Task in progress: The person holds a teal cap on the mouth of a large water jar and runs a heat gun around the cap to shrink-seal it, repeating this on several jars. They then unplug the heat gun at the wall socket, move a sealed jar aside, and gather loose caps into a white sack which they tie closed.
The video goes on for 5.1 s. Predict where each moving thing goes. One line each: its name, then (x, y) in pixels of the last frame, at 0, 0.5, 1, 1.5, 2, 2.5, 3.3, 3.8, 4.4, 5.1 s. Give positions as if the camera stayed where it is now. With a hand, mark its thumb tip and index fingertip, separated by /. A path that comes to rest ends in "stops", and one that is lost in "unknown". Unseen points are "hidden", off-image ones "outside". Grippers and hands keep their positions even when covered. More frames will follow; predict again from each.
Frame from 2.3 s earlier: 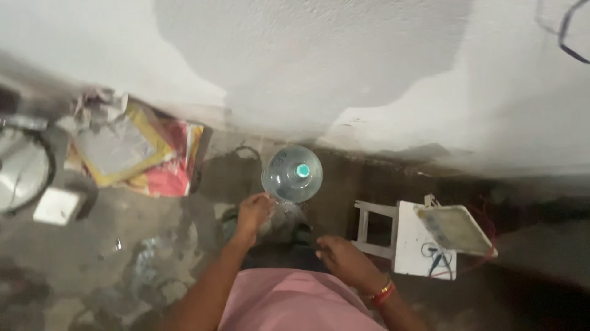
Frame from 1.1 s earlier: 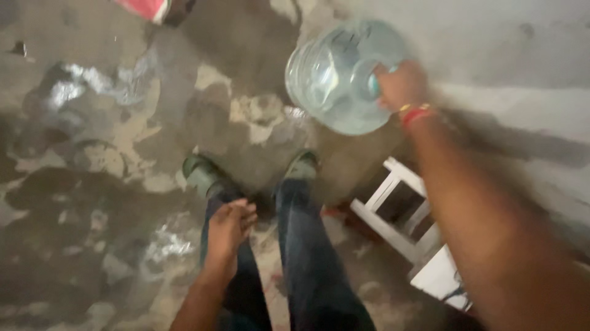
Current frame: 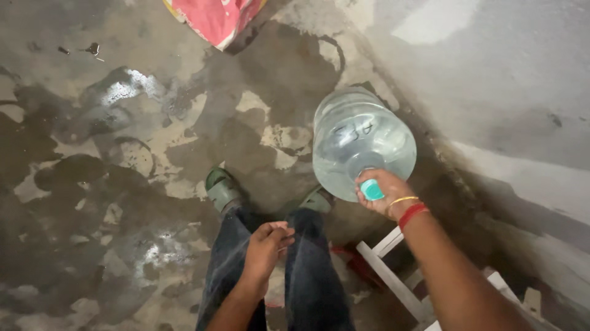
clear water jar with teal cap: (362, 144) (321, 146) (297, 145) (255, 141) (195, 138) (127, 171) (151, 165) (131, 171) (95, 218) (46, 270)
left hand: (285, 226)/(289, 222) (283, 221)/(290, 217) (274, 215)/(279, 210) (252, 207)/(258, 203) (199, 214)/(209, 208) (146, 224)/(155, 216) (140, 215)/(149, 210) (142, 206)/(147, 202) (93, 271)/(99, 264) (74, 311)/(80, 301)
right hand: (351, 172)/(353, 171) (343, 208)/(359, 184) (303, 192)/(312, 193) (263, 178)/(264, 180) (222, 194)/(234, 183) (165, 237)/(170, 234) (226, 201)/(229, 183) (202, 202)/(210, 205) (155, 275)/(172, 263) (119, 262)/(107, 248)

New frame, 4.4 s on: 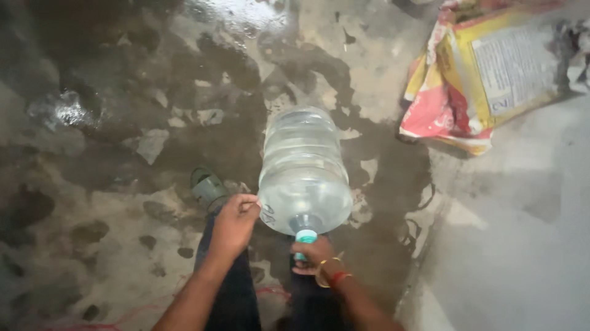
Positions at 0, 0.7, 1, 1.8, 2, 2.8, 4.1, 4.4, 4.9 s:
clear water jar with teal cap: (303, 172) (238, 160) (229, 153) (189, 119) (195, 118) (217, 107) (167, 110) (136, 93) (111, 72)
left hand: (261, 202)/(259, 196) (206, 208)/(205, 199) (184, 208)/(182, 201) (174, 196)/(171, 189) (180, 184)/(177, 177) (235, 146)/(224, 122) (154, 177)/(148, 161) (105, 168)/(92, 173) (114, 139)/(139, 146)
right hand: (284, 245)/(289, 243) (277, 212)/(280, 194) (277, 198)/(275, 170) (192, 120)/(217, 115) (193, 119)/(221, 116) (239, 154)/(258, 118) (177, 157)/(216, 102) (139, 131)/(114, 82) (91, 119)/(96, 77)

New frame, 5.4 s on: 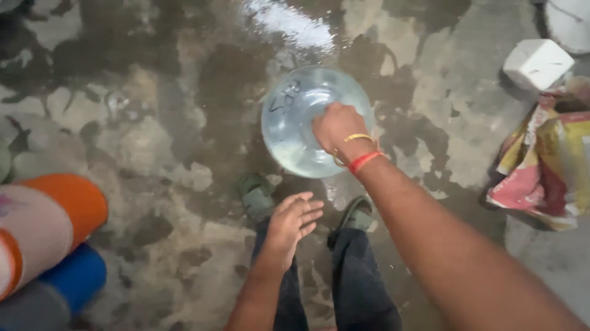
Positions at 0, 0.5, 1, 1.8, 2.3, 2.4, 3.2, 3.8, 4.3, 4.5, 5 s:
clear water jar with teal cap: (315, 121) (322, 127) (312, 133) (311, 140) (283, 133) (278, 131) (197, 68) (209, 63) (191, 56) (189, 62) (193, 75)
left hand: (302, 199)/(312, 194) (247, 168)/(258, 165) (297, 138)/(303, 141) (251, 108)/(259, 113) (197, 115)/(208, 117) (194, 115)/(205, 117) (116, 84)/(135, 88) (77, 56)/(84, 54) (133, 47)/outside (150, 53)/(159, 14) (172, 24)/outside
right hand: (313, 114)/(325, 120) (314, 119)/(339, 120) (310, 117)/(329, 122) (325, 110)/(312, 122) (239, 131)/(243, 140) (223, 137)/(229, 145) (129, 39)/(131, 19) (151, 41)/outside (124, 1)/outside (140, 41)/outside (131, 22)/(200, 34)

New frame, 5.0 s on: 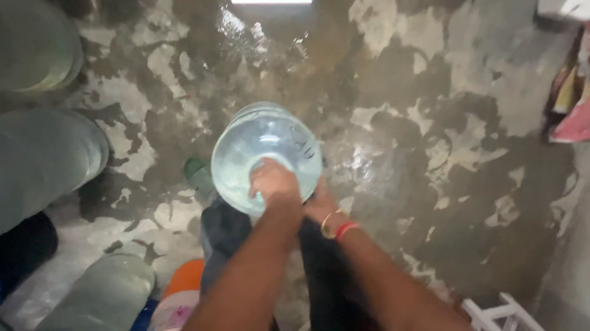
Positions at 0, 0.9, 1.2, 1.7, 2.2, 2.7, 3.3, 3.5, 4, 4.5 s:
clear water jar with teal cap: (266, 159) (234, 148) (213, 135) (206, 95) (141, 60) (99, 50) stops
left hand: (276, 164)/(250, 148) (187, 203)/(181, 197) (160, 197)/(181, 196) (69, 160)/(111, 150) (113, 202)/(139, 196) (221, 249)/(223, 236) outside outside outside outside
right hand: (272, 196)/(298, 161) (193, 180)/(217, 128) (141, 176)/(130, 140) (77, 104)/(114, 81) outside (166, 266)/(166, 245) unknown

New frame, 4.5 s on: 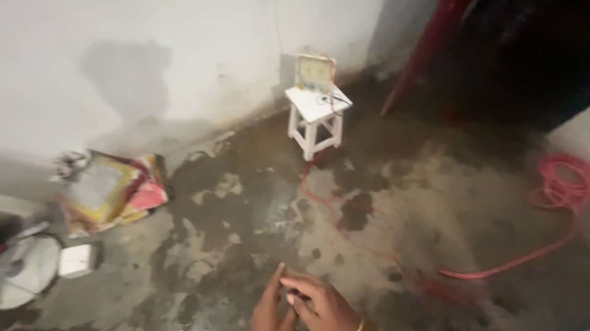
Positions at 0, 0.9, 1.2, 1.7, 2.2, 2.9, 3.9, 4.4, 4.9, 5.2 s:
left hand: (295, 300)/(281, 267) (312, 170)/(309, 152) (310, 150)/(308, 134) (292, 101)/(288, 92) (218, 100)/(200, 96) (91, 239)/(75, 244) outside outside outside outside
right hand: (295, 299)/(286, 280) (312, 164)/(308, 157) (309, 148)/(307, 141) (296, 110)/(292, 106) (226, 97)/(215, 98) (100, 227)/(87, 232) outside outside outside outside

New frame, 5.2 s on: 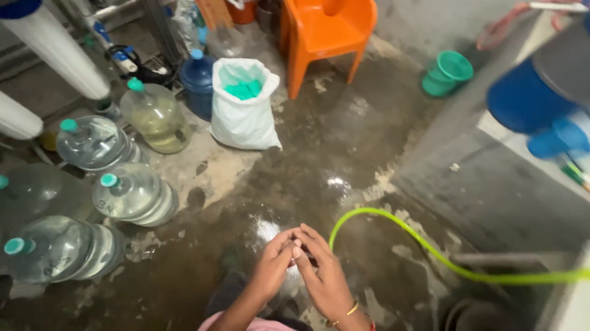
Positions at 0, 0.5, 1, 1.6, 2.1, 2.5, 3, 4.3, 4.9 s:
white sack of teal caps: (244, 105) (244, 105) (244, 105) (244, 105) (244, 105) (244, 105) (259, 109) (259, 115) (263, 114)
left hand: (295, 245)/(301, 234) (241, 143)/(250, 140) (250, 120)/(254, 124) (217, 84)/(219, 88) (219, 77)/(211, 71) (220, 84)/(208, 80) (217, 83)/(217, 83) (221, 80)/(221, 82) (224, 80)/(223, 85)
right hand: (299, 256)/(297, 237) (234, 144)/(236, 131) (248, 108)/(250, 107) (242, 84)/(246, 83) (240, 94)/(245, 91) (257, 83)/(271, 68) (280, 91)/(285, 92) (290, 110)/(292, 108) (298, 103)/(296, 110)

